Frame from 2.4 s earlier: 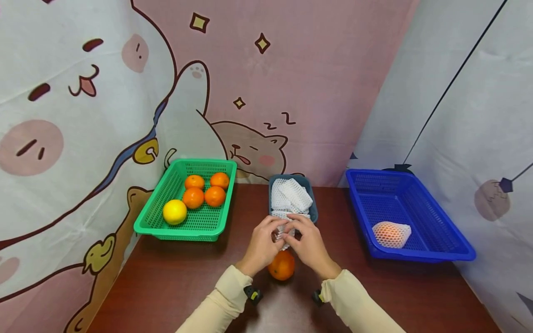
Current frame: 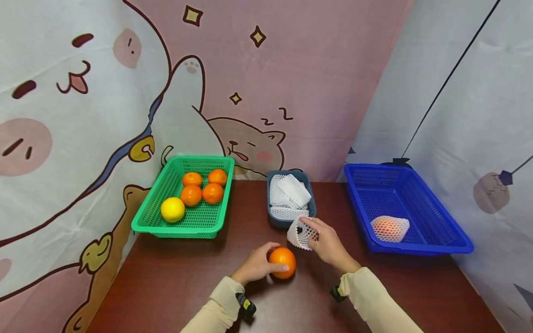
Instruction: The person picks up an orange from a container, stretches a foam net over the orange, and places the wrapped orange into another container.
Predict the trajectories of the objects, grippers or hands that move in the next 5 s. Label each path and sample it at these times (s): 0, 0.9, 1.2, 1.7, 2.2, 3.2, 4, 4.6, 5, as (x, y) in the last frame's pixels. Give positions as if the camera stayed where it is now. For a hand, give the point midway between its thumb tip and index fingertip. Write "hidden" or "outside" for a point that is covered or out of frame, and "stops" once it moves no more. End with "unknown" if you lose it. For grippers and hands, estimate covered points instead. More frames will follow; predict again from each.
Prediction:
orange: (282, 263) (297, 240) (293, 239) (287, 239) (284, 237) (280, 231) stops
white foam net: (301, 233) hidden hidden (298, 231) (298, 231) (285, 226) (284, 223) stops
left hand: (290, 257) (300, 236) (299, 235) (293, 236) (291, 235) (282, 228) (283, 227) (285, 231) (281, 230)
right hand: (311, 230) (302, 233) (303, 231) (299, 232) (303, 228) (302, 234) (295, 241) (294, 226) (297, 227)

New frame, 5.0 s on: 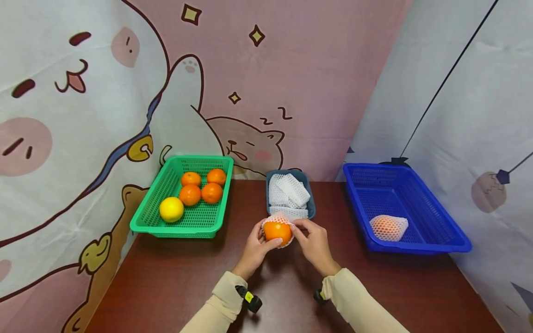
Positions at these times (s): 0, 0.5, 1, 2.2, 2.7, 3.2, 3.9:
orange: (277, 231) (273, 227) (275, 226) (273, 227) (274, 227) (283, 240) (290, 234)
white foam net: (279, 222) (279, 222) (278, 222) (275, 225) (276, 225) (286, 239) (290, 233)
right hand: (296, 226) (290, 237) (293, 237) (288, 241) (285, 244) (300, 222) (299, 231)

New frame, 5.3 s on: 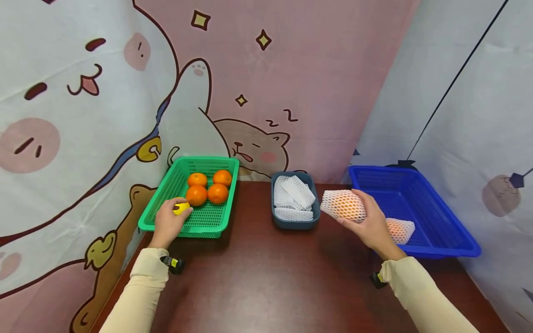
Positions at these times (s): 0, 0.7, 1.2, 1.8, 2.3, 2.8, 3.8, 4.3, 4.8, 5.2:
orange: (349, 207) (376, 192) (383, 193) (372, 198) (370, 199) (370, 199) (371, 191) stops
white foam net: (343, 205) (371, 190) (378, 193) (369, 195) (367, 197) (368, 196) (370, 188) stops
yellow citrus fruit: (180, 209) (179, 209) (180, 208) (182, 207) (182, 209) (185, 211) (205, 192) (244, 211) (268, 244) (276, 258)
left hand: (194, 206) (186, 208) (188, 207) (189, 205) (191, 208) (192, 209) (213, 192) (253, 212) (278, 246) (285, 259)
right hand: (352, 205) (382, 190) (391, 194) (383, 202) (381, 206) (381, 204) (378, 187) (343, 181) (313, 208) (313, 212)

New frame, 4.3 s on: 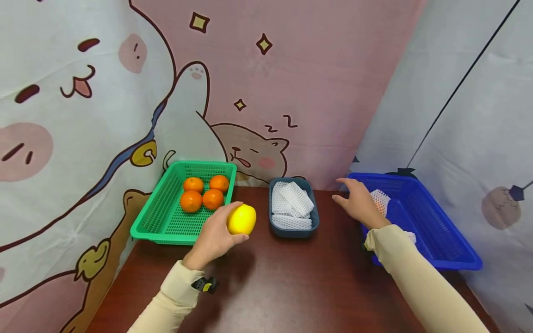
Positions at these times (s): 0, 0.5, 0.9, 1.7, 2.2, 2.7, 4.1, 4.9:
yellow citrus fruit: (242, 220) (266, 255) (274, 269) (274, 271) (276, 270) (276, 271) stops
white foam net: (291, 223) (291, 223) (290, 222) (290, 222) (289, 221) (290, 221) (288, 225) (282, 246)
left hand: (251, 220) (276, 256) (284, 269) (283, 272) (283, 271) (283, 270) (268, 232) (271, 241)
right hand: (343, 189) (312, 215) (311, 220) (312, 223) (313, 222) (313, 220) (314, 227) (306, 247)

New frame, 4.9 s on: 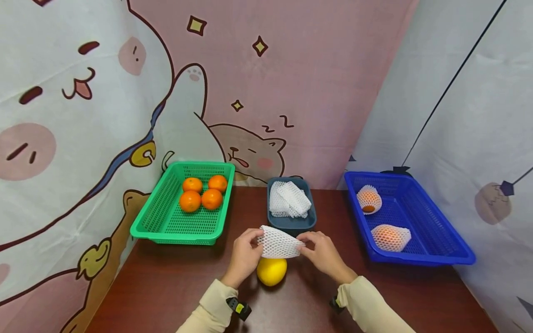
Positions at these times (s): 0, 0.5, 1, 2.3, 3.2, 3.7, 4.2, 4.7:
white foam net: (280, 243) (282, 244) (282, 248) (290, 246) (296, 249) (298, 246) stops
left hand: (269, 239) (285, 240) (291, 244) (294, 243) (295, 249) (276, 248) (283, 264) (280, 259)
right hand: (303, 244) (287, 232) (279, 246) (297, 242) (304, 245) stops

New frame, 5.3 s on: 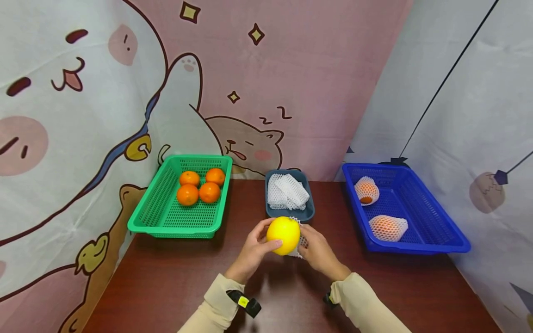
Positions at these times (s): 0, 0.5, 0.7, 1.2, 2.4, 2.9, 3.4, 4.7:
white foam net: (300, 240) (294, 226) (299, 229) (296, 237) (291, 229) (285, 228) (282, 229) (277, 227)
left hand: (286, 231) (289, 237) (286, 236) (284, 240) (281, 236) (278, 235) stops

